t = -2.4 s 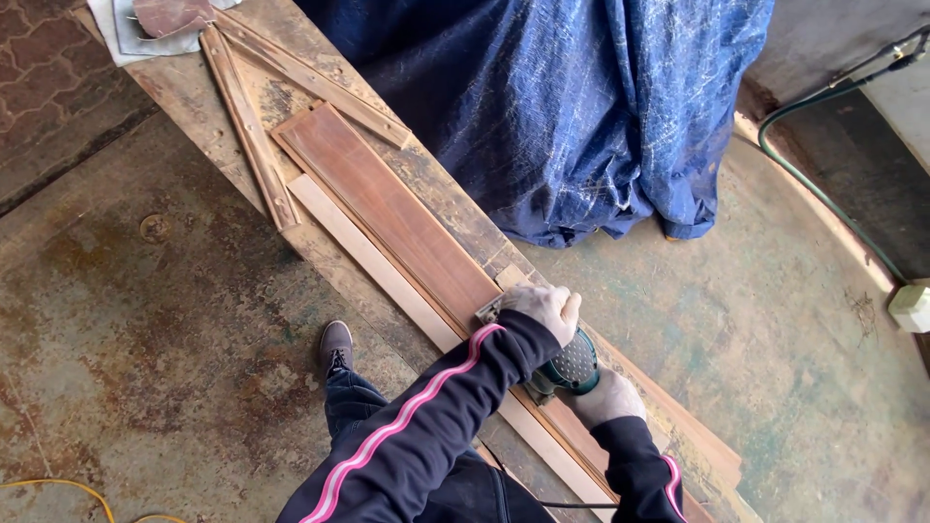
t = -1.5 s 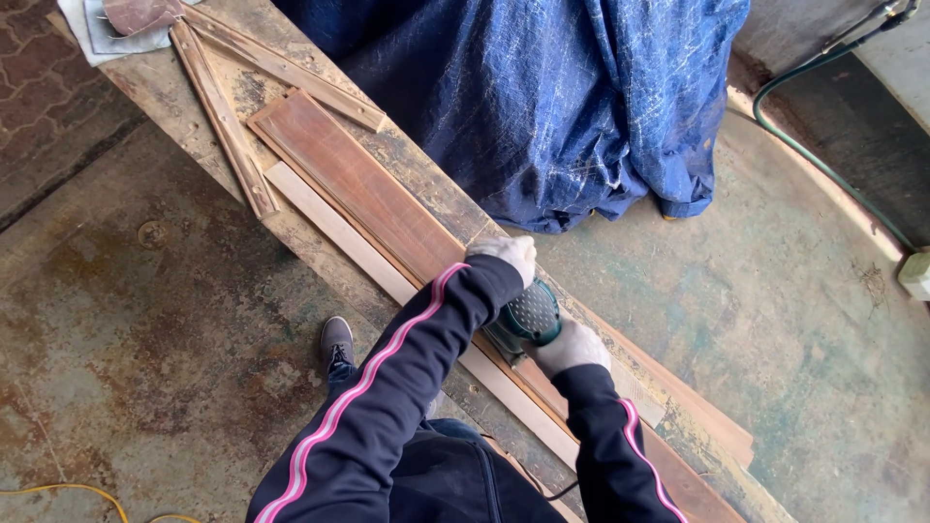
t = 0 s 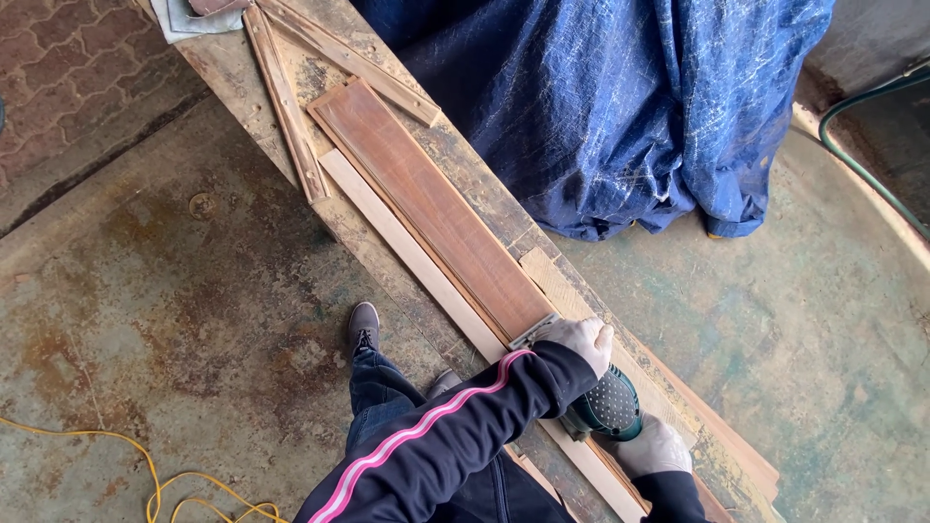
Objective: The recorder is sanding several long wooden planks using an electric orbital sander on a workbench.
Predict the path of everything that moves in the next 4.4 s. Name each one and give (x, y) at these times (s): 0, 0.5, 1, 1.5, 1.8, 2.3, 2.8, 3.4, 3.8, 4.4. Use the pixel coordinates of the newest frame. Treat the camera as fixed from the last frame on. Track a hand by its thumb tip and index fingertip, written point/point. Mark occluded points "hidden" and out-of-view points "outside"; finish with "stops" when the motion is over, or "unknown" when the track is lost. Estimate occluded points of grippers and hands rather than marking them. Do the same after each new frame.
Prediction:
teal electric orbital sander: (606, 402) (587, 355) (543, 305) (469, 222) (429, 165) (351, 112) (391, 157) (488, 256) (562, 322) (656, 410)
left hand: (610, 326)/(598, 332) (588, 278)/(579, 290) (548, 225)/(540, 241) (485, 145)/(480, 165) (440, 86)/(444, 108) (375, 57)/(388, 67) (414, 100)/(423, 115) (517, 195)/(514, 208) (594, 261)/(573, 272) (690, 350)/(666, 355)
right hand: (594, 433)/(625, 438) (580, 391)/(613, 388) (535, 340)/(562, 340) (456, 251)/(489, 264) (418, 197)/(456, 205) (363, 150)/(376, 155) (406, 203)/(415, 200) (499, 301)/(508, 295) (557, 355)/(575, 353) (639, 431)/(655, 433)

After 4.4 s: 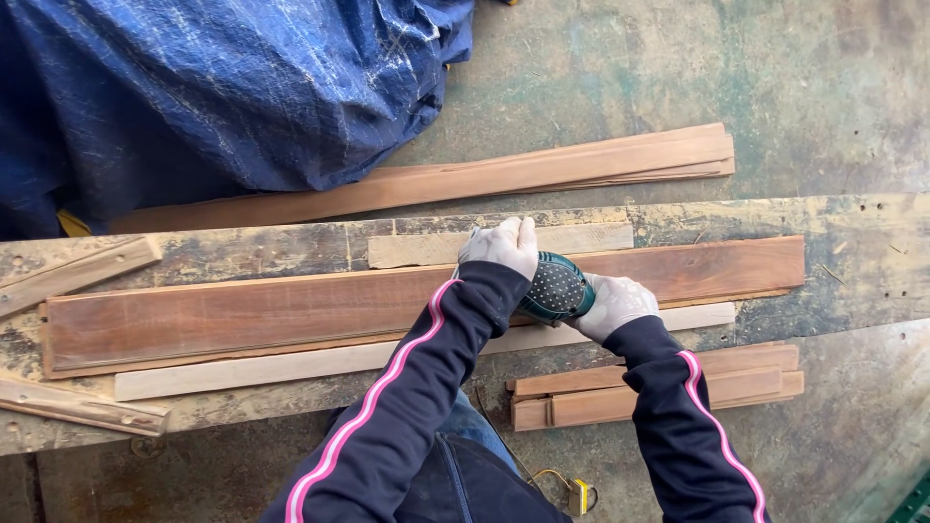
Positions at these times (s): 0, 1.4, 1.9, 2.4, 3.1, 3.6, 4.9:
teal electric orbital sander: (554, 286) (622, 262) (587, 275) (533, 291) (428, 306) (349, 316) (134, 318)
left hand: (528, 220)/(523, 234) (591, 198)/(582, 221) (551, 214)/(546, 235) (493, 233)/(494, 251) (364, 252)/(377, 265) (268, 267)/(293, 280) (33, 264)/(85, 277)
right hand: (558, 315)/(575, 295) (629, 287)/(641, 267) (596, 301)/(616, 284) (546, 315)/(563, 292) (450, 328)/(467, 299) (382, 336)/(399, 303) (162, 339)/(188, 309)

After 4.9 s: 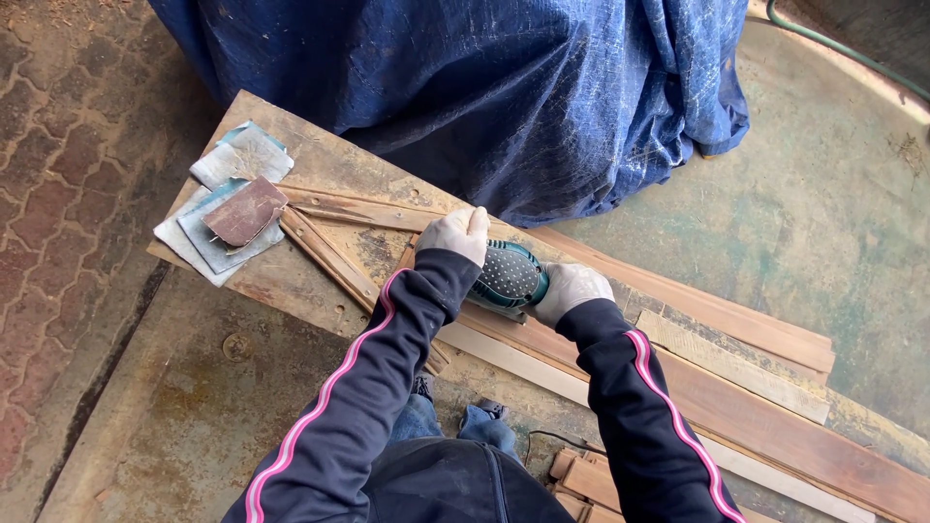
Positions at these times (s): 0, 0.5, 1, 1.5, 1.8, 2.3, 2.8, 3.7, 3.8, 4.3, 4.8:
teal electric orbital sander: (506, 278) (464, 267) (483, 294) (555, 354) (641, 388) (765, 417) (827, 449) (751, 418) (749, 417) (811, 434) (763, 411)
left hand: (481, 207)/(480, 228) (439, 199)/(443, 216) (459, 229)/(463, 242) (547, 295)/(546, 302) (633, 332)/(624, 335) (761, 363)/(742, 370) (828, 400)/(807, 405) (747, 364)/(730, 370) (746, 363)/(732, 367) (820, 387)/(796, 393) (761, 361)/(741, 369)
right hand: (519, 304)/(536, 290) (482, 297)/(498, 281) (507, 327)/(521, 310) (590, 385)/(585, 367) (663, 413)/(664, 395) (779, 440)/(785, 427) (822, 467)/(828, 449) (770, 437)/(764, 417) (771, 437)/(765, 417) (804, 452)/(818, 442) (767, 431)/(775, 414)

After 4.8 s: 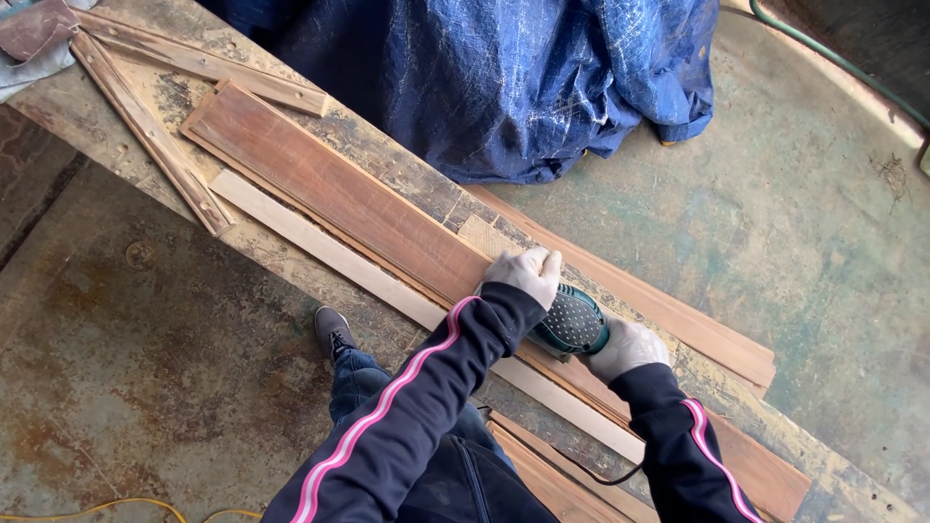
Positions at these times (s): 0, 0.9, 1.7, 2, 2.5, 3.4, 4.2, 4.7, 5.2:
teal electric orbital sander: (567, 321) (538, 299) (487, 285) (438, 243) (362, 175) (516, 288) (345, 191) (238, 107) (269, 131)
left hand: (556, 252)/(548, 268) (525, 226)/(519, 249) (464, 206)/(461, 223) (405, 165)/(409, 183) (324, 93)/(335, 114) (497, 208)/(493, 228) (311, 108)/(320, 135) (191, 22)/(208, 50) (228, 50)/(245, 83)
right hand: (574, 348)/(594, 337) (544, 326)/(571, 317) (491, 311)/(514, 300) (441, 271)/(465, 260) (361, 206)/(393, 197) (514, 318)/(550, 318) (344, 220)/(381, 209) (240, 140)/(279, 129) (267, 160)/(304, 145)

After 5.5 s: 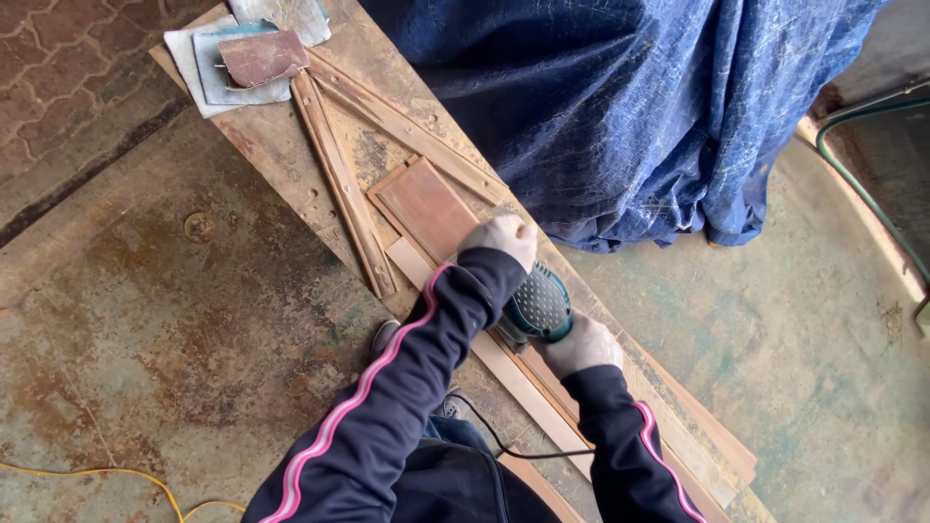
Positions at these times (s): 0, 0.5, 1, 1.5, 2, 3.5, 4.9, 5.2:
teal electric orbital sander: (535, 304) (540, 310) (453, 203) (458, 232) (551, 346) (630, 404) outside (711, 511)
left hand: (524, 221)/(519, 242) (533, 232)/(525, 247) (426, 115)/(429, 139) (440, 146)/(437, 171) (554, 267)/(549, 271) (669, 355)/(643, 348) (781, 491)/(747, 481) (754, 470)/(724, 462)
right hand: (528, 330)/(555, 329) (533, 343)/(566, 340) (451, 240)/(481, 232) (460, 271)/(491, 264) (542, 373)/(567, 367) (640, 446)/(641, 428) outside outside/(712, 515)

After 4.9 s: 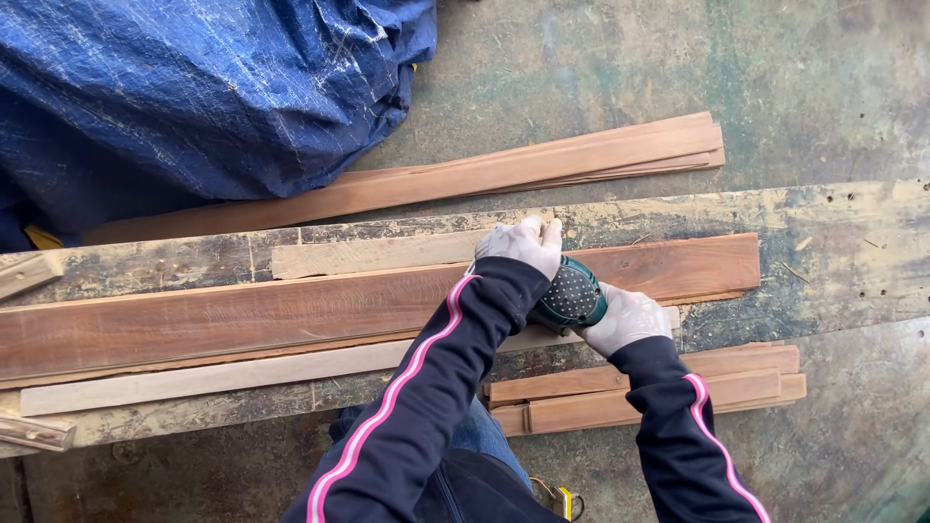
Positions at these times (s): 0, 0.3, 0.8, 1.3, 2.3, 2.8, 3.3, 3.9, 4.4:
teal electric orbital sander: (568, 293) (518, 305) (483, 307) (554, 297) (386, 327) (290, 335) (451, 303) (627, 254) (614, 265)
left hand: (556, 221)/(543, 236) (507, 235)/(498, 248) (462, 237)/(457, 247) (542, 226)/(532, 236) (357, 259)/(362, 261) (258, 269)/(277, 273) (435, 236)/(433, 241) (632, 180)/(613, 200) (623, 193)/(607, 209)
right hand: (570, 320)/(587, 298) (526, 331)/(539, 299) (488, 335)/(500, 297) (557, 321)/(572, 293) (417, 357)/(427, 327) (342, 365)/(347, 345) (482, 333)/(486, 315) (628, 280)/(643, 263) (607, 295)/(631, 275)

